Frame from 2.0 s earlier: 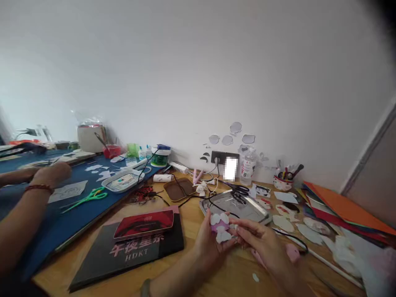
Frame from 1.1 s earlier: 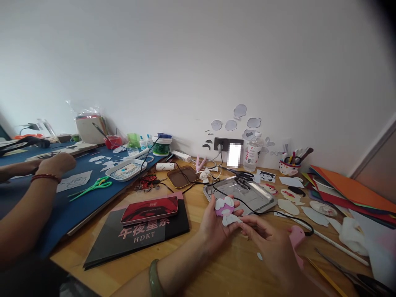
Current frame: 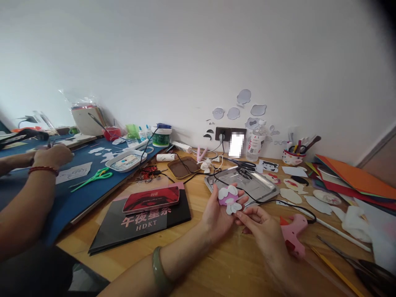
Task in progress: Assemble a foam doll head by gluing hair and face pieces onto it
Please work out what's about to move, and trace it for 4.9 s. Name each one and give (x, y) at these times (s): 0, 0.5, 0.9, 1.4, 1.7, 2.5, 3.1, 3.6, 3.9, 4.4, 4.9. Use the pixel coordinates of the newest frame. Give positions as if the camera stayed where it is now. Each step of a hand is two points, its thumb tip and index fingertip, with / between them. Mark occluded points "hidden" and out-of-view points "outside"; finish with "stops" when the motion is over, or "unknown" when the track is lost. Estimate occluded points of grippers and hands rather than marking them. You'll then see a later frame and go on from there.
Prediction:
right hand: (236, 211)/(243, 215) (236, 211)/(240, 212) (236, 211)/(243, 214) (236, 211)/(243, 215) (236, 211)/(244, 215) (237, 211)/(242, 215) (236, 212)/(242, 216) (236, 212)/(242, 216) (236, 212)/(241, 217) (235, 212)/(237, 213) (237, 219)/(233, 216)

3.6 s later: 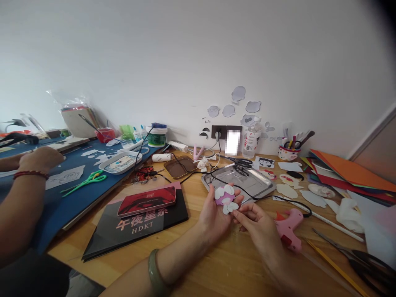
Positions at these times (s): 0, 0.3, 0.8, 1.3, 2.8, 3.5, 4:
right hand: (233, 209)/(239, 214) (233, 210)/(238, 214) (232, 210)/(234, 210) (234, 217)/(230, 214) (237, 207)/(236, 210) stops

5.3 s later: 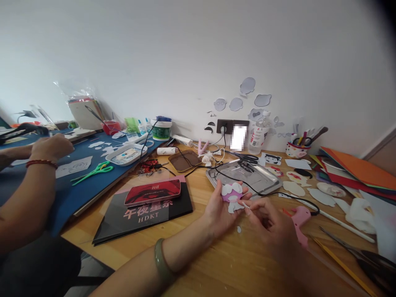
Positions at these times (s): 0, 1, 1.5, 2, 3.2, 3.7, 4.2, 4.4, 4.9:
pink and white foam doll piece: (233, 196) (222, 188) (224, 189) (227, 191) (250, 195) (261, 191) (261, 190) (261, 190) (255, 188)
left hand: (220, 180)/(240, 182) (212, 175)/(229, 175) (213, 176)/(230, 176) (215, 176)/(233, 177) (232, 179)/(254, 191) (260, 206)/(256, 201) (260, 205)/(256, 205) (259, 203)/(255, 204) (255, 200)/(252, 202)
right hand: (247, 211)/(247, 211) (248, 213)/(240, 214) (269, 228)/(268, 236) (265, 226)/(264, 231) (255, 198)/(252, 203) unknown

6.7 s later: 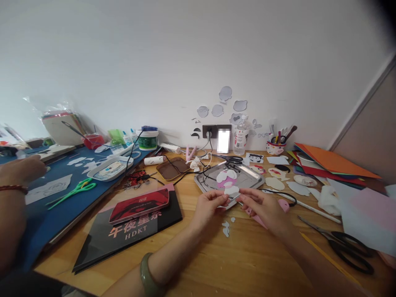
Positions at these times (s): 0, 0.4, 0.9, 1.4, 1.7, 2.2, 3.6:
pink and white foam doll piece: (228, 182) (237, 189) (236, 188) (220, 173) (220, 173) (218, 174) (218, 179)
left hand: (230, 195)/(228, 196) (239, 203)/(238, 205) (236, 198)/(234, 202) (217, 183)/(215, 184) (216, 182)/(215, 184) (216, 181)/(214, 184) (214, 181)/(211, 184)
right hand: (241, 196)/(237, 193) (235, 198)/(236, 203) (237, 200)/(236, 201) (237, 198)/(234, 200) (225, 188)/(222, 187) (224, 181)/(222, 181) (226, 154)/(224, 150)

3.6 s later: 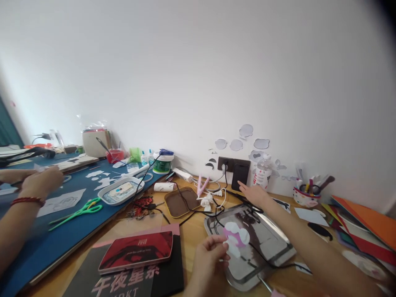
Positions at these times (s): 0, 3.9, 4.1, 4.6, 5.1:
pink and white foam doll piece: (235, 238) (164, 196) stops
left hand: (230, 243)/(225, 242) (162, 212)/(158, 210) (163, 212)/(161, 210) (167, 214)/(165, 211) (164, 213)/(162, 210)

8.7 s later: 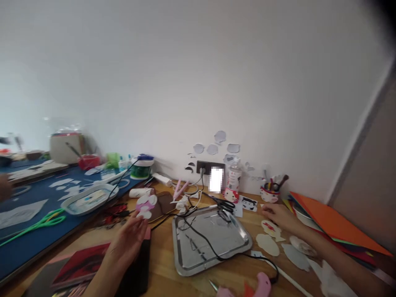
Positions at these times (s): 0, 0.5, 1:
pink and white foam doll piece: (145, 205) (141, 205) (137, 205)
right hand: (263, 211)/(263, 215) (281, 196)/(280, 193) (275, 193)/(275, 191)

